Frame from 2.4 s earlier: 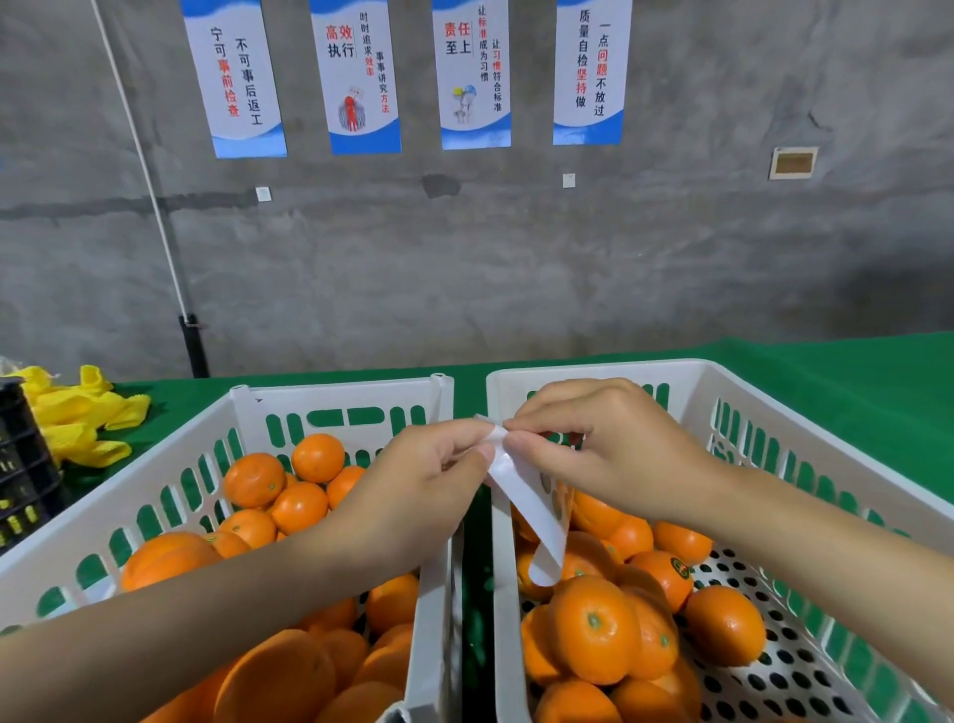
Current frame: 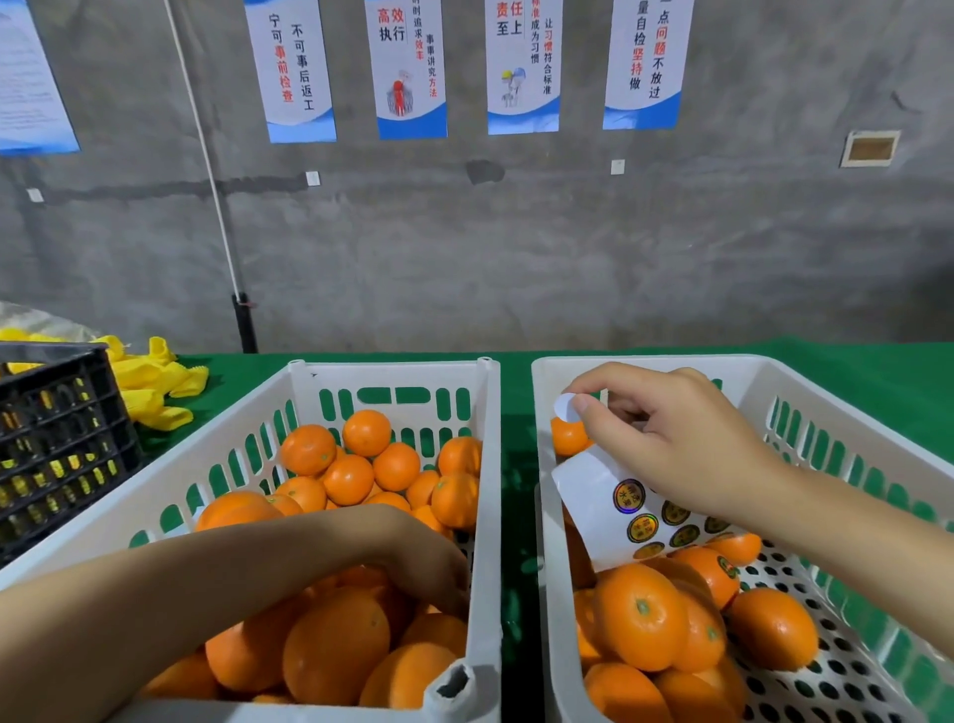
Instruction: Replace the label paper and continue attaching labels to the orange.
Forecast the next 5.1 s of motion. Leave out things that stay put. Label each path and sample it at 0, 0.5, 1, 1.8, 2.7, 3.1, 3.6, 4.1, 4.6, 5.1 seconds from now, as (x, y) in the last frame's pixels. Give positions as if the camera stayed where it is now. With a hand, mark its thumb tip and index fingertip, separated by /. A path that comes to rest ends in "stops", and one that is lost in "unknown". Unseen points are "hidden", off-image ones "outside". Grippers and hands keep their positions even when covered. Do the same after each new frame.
white sticker sheet: (634, 510) (637, 505) (645, 499) (635, 510) (632, 508) (632, 510) (635, 496) (557, 421) (561, 430) (569, 465)
orange: hidden (425, 487) (509, 397) (533, 423) (538, 423) hidden hidden hidden hidden hidden
round holographic sticker: (568, 407) (574, 398) (584, 391) (559, 414) (564, 424) hidden hidden hidden hidden hidden
round holographic sticker: hidden hidden hidden hidden hidden hidden hidden (558, 384) (573, 365) (589, 342)
right hand: (577, 396)/(561, 401) (586, 385)/(565, 387) (590, 377)/(579, 380) (557, 421)/(545, 420) (585, 397)/(614, 445) (583, 384)/(645, 441) (593, 348)/(629, 413) (561, 412)/(554, 387) (561, 406)/(542, 409) (608, 341)/(584, 337)

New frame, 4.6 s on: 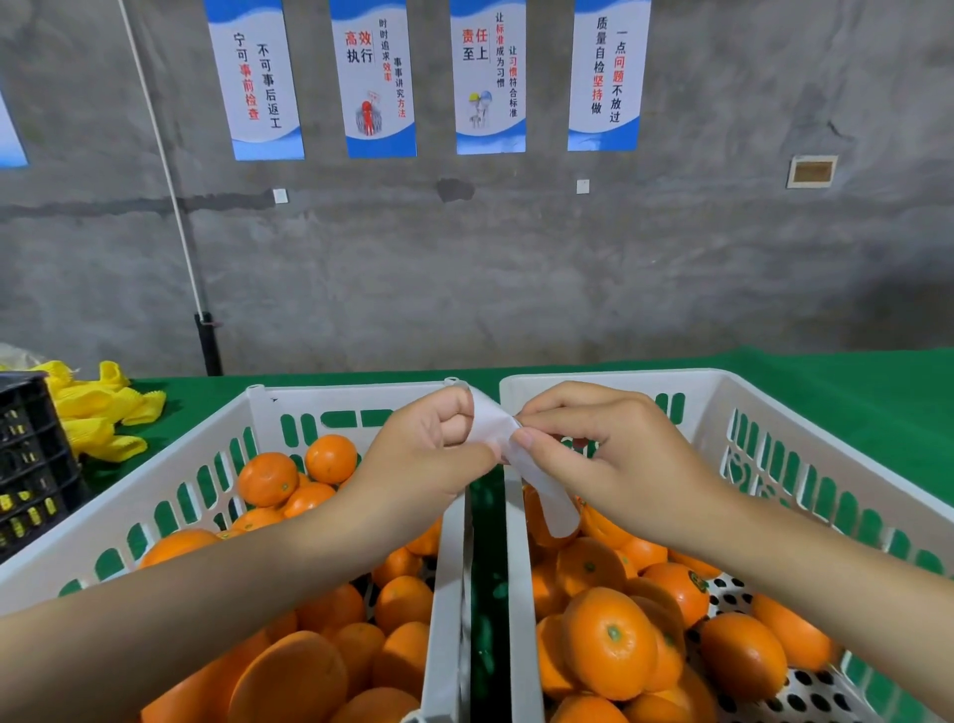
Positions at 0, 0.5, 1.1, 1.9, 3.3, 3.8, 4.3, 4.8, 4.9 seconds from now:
white sticker sheet: (525, 455) (533, 490) (596, 582) (621, 615) (624, 567) (631, 554) (631, 577) (638, 589) (640, 590)
orange: (331, 611) (331, 611) (331, 611) (344, 601) (504, 446) (500, 437) (494, 439) stops
round holographic sticker: (533, 389) (547, 367) (525, 400) (506, 457) (534, 416) (545, 401) (525, 424) (518, 409) (517, 409)
left hand: (492, 449)/(499, 429) (501, 450)/(528, 437) (506, 448)/(525, 476) (339, 639)/(379, 587) (527, 488)/(504, 389) (519, 479)/(497, 381) (507, 456)/(489, 392) (500, 432)/(490, 397) (497, 432)/(489, 397)
right hand: (523, 430)/(505, 434) (566, 365)/(542, 362) (535, 392)/(546, 451) (515, 446)/(550, 498) (538, 422)/(531, 423) (550, 403)/(562, 413) (527, 441)/(509, 440) (533, 447)/(496, 379) (538, 447)/(493, 387)

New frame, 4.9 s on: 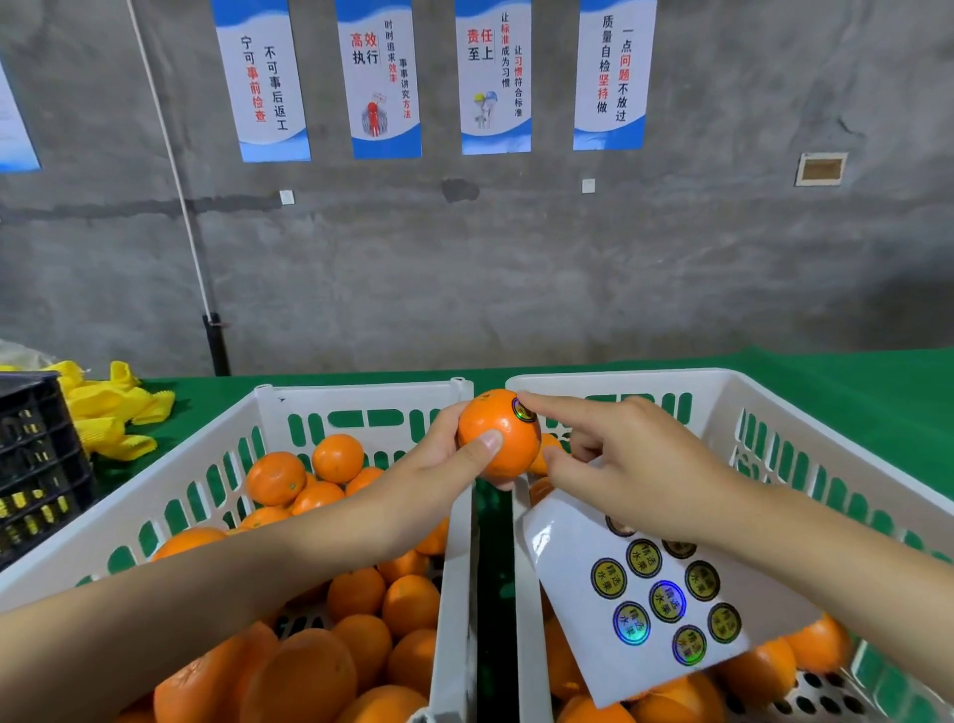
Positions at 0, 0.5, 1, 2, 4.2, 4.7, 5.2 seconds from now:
white sticker sheet: (647, 590) (625, 548) (631, 564) (522, 443) (595, 570) (608, 595) (621, 597)
orange: (498, 434) (525, 463) hidden hidden hidden hidden hidden
orange: (361, 645) (361, 645) (361, 645) (361, 645) (361, 645) (360, 648) (360, 618)
round holographic sticker: hidden hidden hidden (518, 406) (530, 396) (512, 437) (512, 445)
left hand: (504, 432)/(495, 396) (541, 504)/(528, 417) (543, 443)/(566, 478) (493, 398)/(515, 415) (492, 406)/(514, 488) (366, 626)/(326, 617) (392, 618)/(381, 595)
right hand: (545, 446)/(500, 387) (568, 402)/(557, 438) (536, 404)/(546, 432) (526, 438)/(528, 415) (544, 389)/(599, 463) (530, 423)/(591, 494) (529, 429)/(605, 499)

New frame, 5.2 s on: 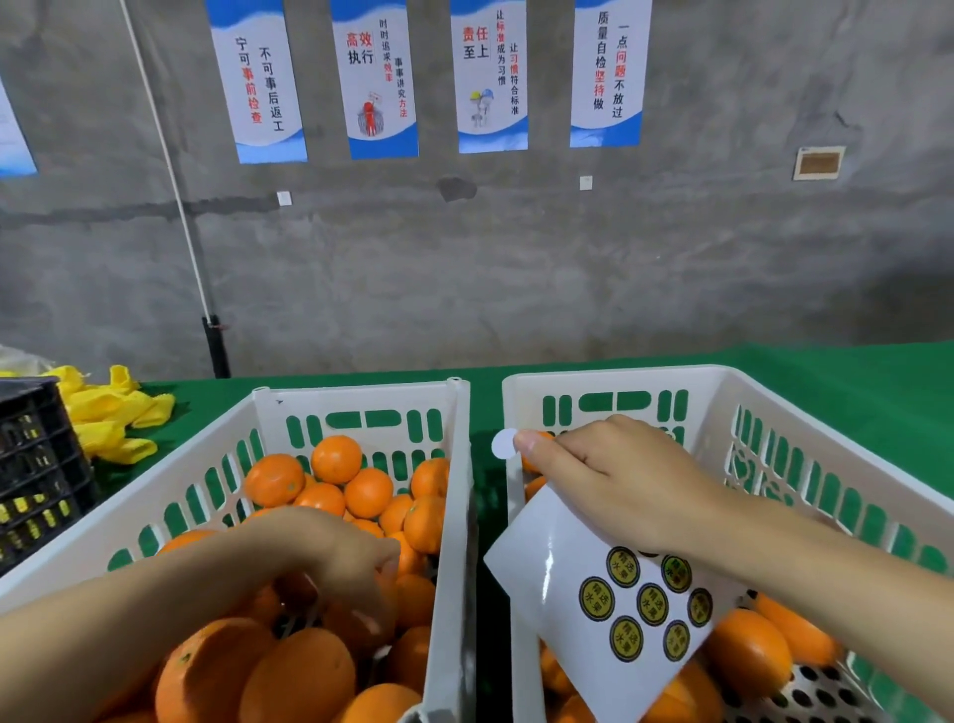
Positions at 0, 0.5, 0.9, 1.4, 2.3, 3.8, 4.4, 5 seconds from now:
white sticker sheet: (614, 593) (610, 583) (615, 575) (619, 583) (606, 576) (609, 571) (494, 432) (497, 460)
orange: (358, 617) (436, 439) (487, 474) (483, 468) (483, 468) hidden hidden hidden
round holographic sticker: (505, 444) (533, 419) (537, 416) (513, 441) (517, 446) hidden hidden hidden
left hand: (391, 617)/(380, 594) (460, 452)/(454, 399) (514, 511)/(510, 423) (511, 494)/(503, 423) (510, 487)/(501, 421) (538, 479)/(556, 443) (467, 403)/(486, 403) (479, 418)/(477, 410)
right hand: (522, 429)/(598, 496) (546, 411)/(531, 391) (546, 411)/(549, 427) (521, 445)/(505, 451) (559, 427)/(507, 447) (544, 399)/(521, 414) (520, 437)/(516, 417) (509, 469)/(506, 439)

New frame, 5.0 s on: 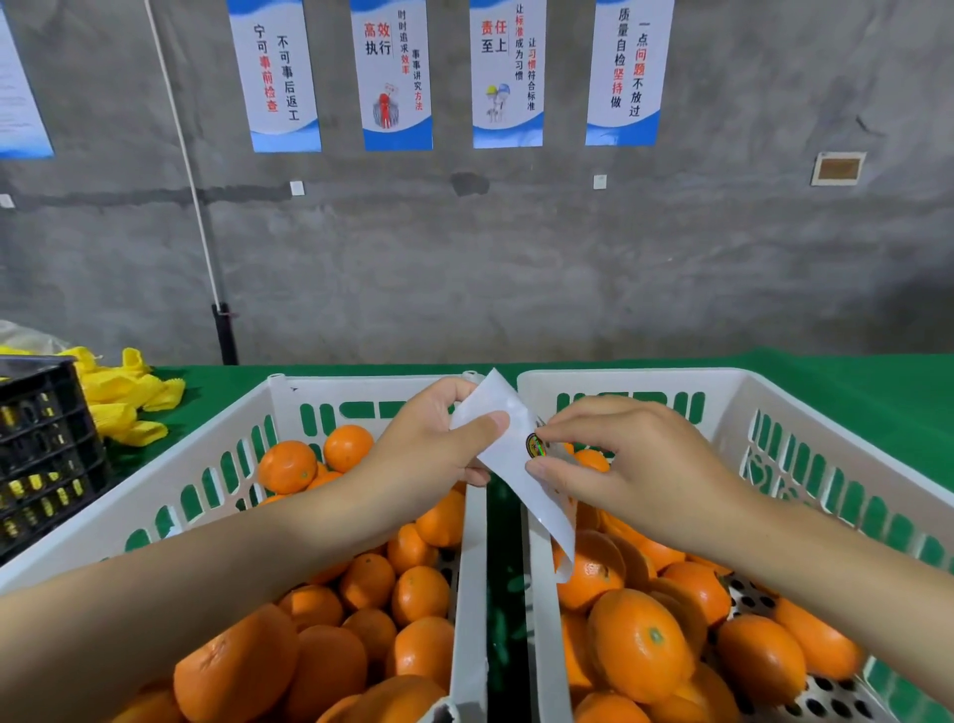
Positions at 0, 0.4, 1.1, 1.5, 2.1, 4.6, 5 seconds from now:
white sticker sheet: (519, 455) (528, 452) (531, 462) (545, 477) (548, 479) (638, 599) (649, 604)
round holographic sticker: (537, 446) (553, 449) (552, 451) (554, 456) hidden (541, 413) (547, 432)
left hand: (501, 412)/(499, 404) (508, 434)/(501, 369) (505, 432)/(499, 360) (510, 440)/(513, 369) (510, 438)/(523, 374) unknown
right hand: (533, 463)/(528, 434) (541, 458)/(530, 439) (540, 460)/(526, 452) (563, 461)/(566, 485) (564, 467)/(591, 501) (555, 399)/(520, 460) (553, 418)/(543, 443)

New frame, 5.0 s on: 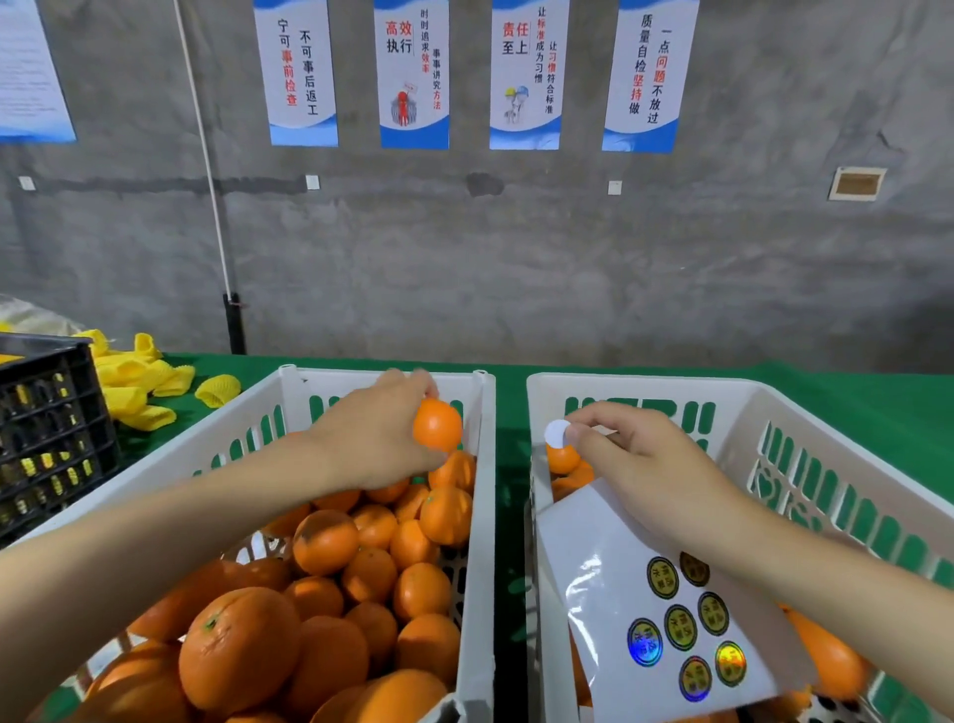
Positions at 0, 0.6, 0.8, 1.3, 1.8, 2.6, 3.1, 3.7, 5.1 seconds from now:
white sticker sheet: (656, 611) (657, 579) (653, 587) (647, 601) (659, 601) (653, 575) (648, 589) (547, 403) (544, 399)
orange: (432, 426) (518, 449) (520, 455) (520, 455) (522, 455) (556, 472) hidden hidden hidden
left hand: (447, 459)/(438, 402) (548, 496)/(534, 396) (551, 499)/(542, 398) (553, 501)/(543, 406) (554, 498)/(545, 408) (564, 514)/(589, 402) (581, 480)/(596, 439) (501, 389)/(527, 392) (483, 360)/(501, 374)
right hand: (566, 420)/(554, 445) (578, 416)/(569, 427) (565, 424)/(559, 430) (551, 456)/(537, 450) (567, 438)/(533, 442) (606, 403)/(568, 427) (572, 390)/(563, 384) (613, 358)/(623, 308) (598, 372)/(602, 376)

